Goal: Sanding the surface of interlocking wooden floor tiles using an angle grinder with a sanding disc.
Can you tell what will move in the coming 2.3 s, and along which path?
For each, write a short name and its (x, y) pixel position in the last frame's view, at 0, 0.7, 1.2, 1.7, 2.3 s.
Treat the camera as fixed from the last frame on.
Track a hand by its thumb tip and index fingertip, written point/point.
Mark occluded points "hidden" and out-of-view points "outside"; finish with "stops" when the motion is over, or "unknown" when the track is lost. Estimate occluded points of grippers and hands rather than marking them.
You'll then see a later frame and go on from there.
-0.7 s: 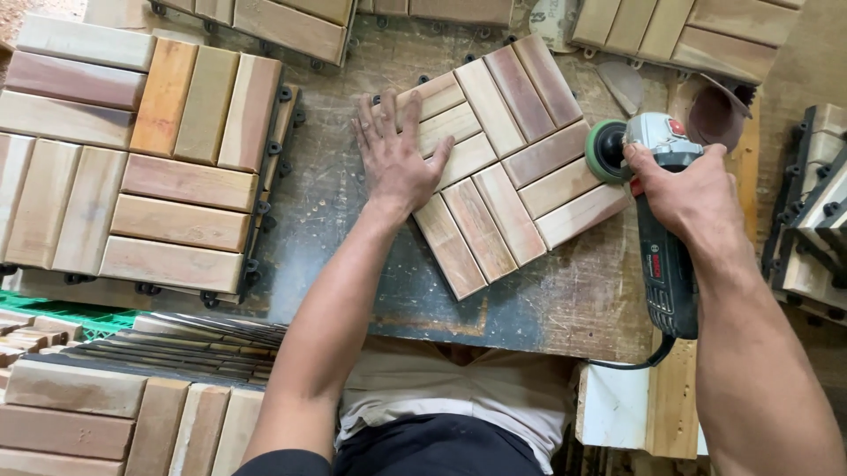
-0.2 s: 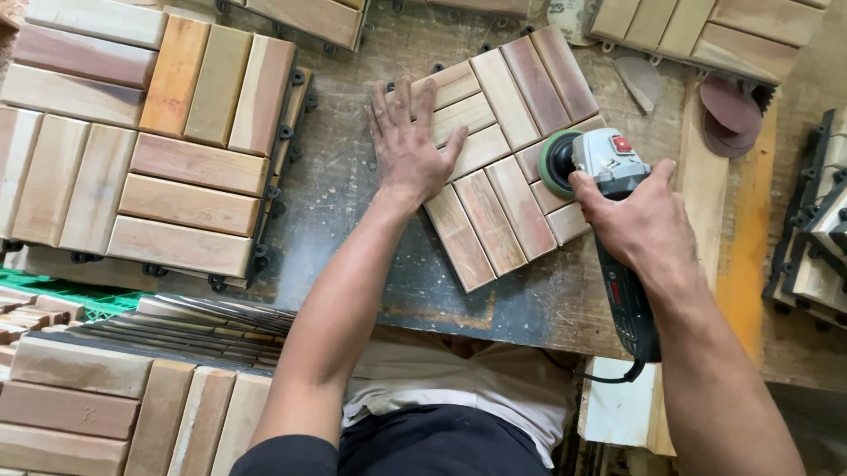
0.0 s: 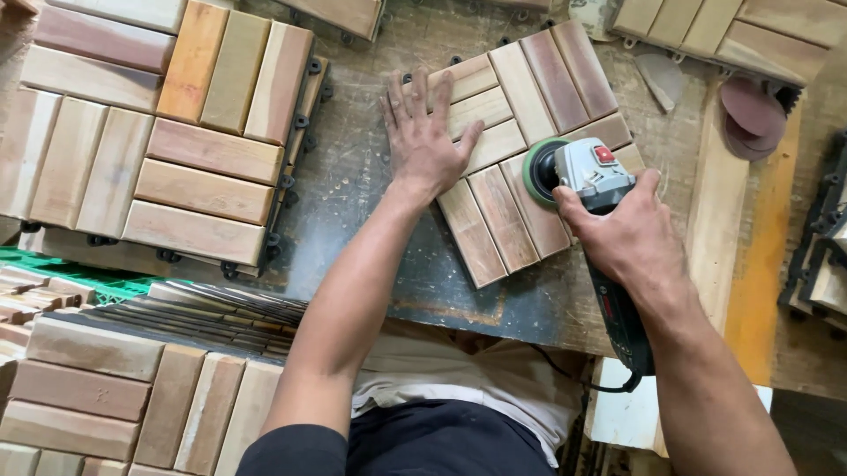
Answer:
angle grinder with green sanding disc: (602, 238) (538, 270) (661, 238) (660, 193) (549, 239)
left hand: (481, 122)/(444, 70) (470, 101)/(442, 65) (482, 115)/(440, 67) (482, 118)/(440, 68) (468, 106)/(438, 68)
right hand: (561, 188)/(637, 184) (486, 248)/(551, 227) (628, 181)/(697, 192) (627, 130)/(707, 134) (496, 197)/(570, 185)

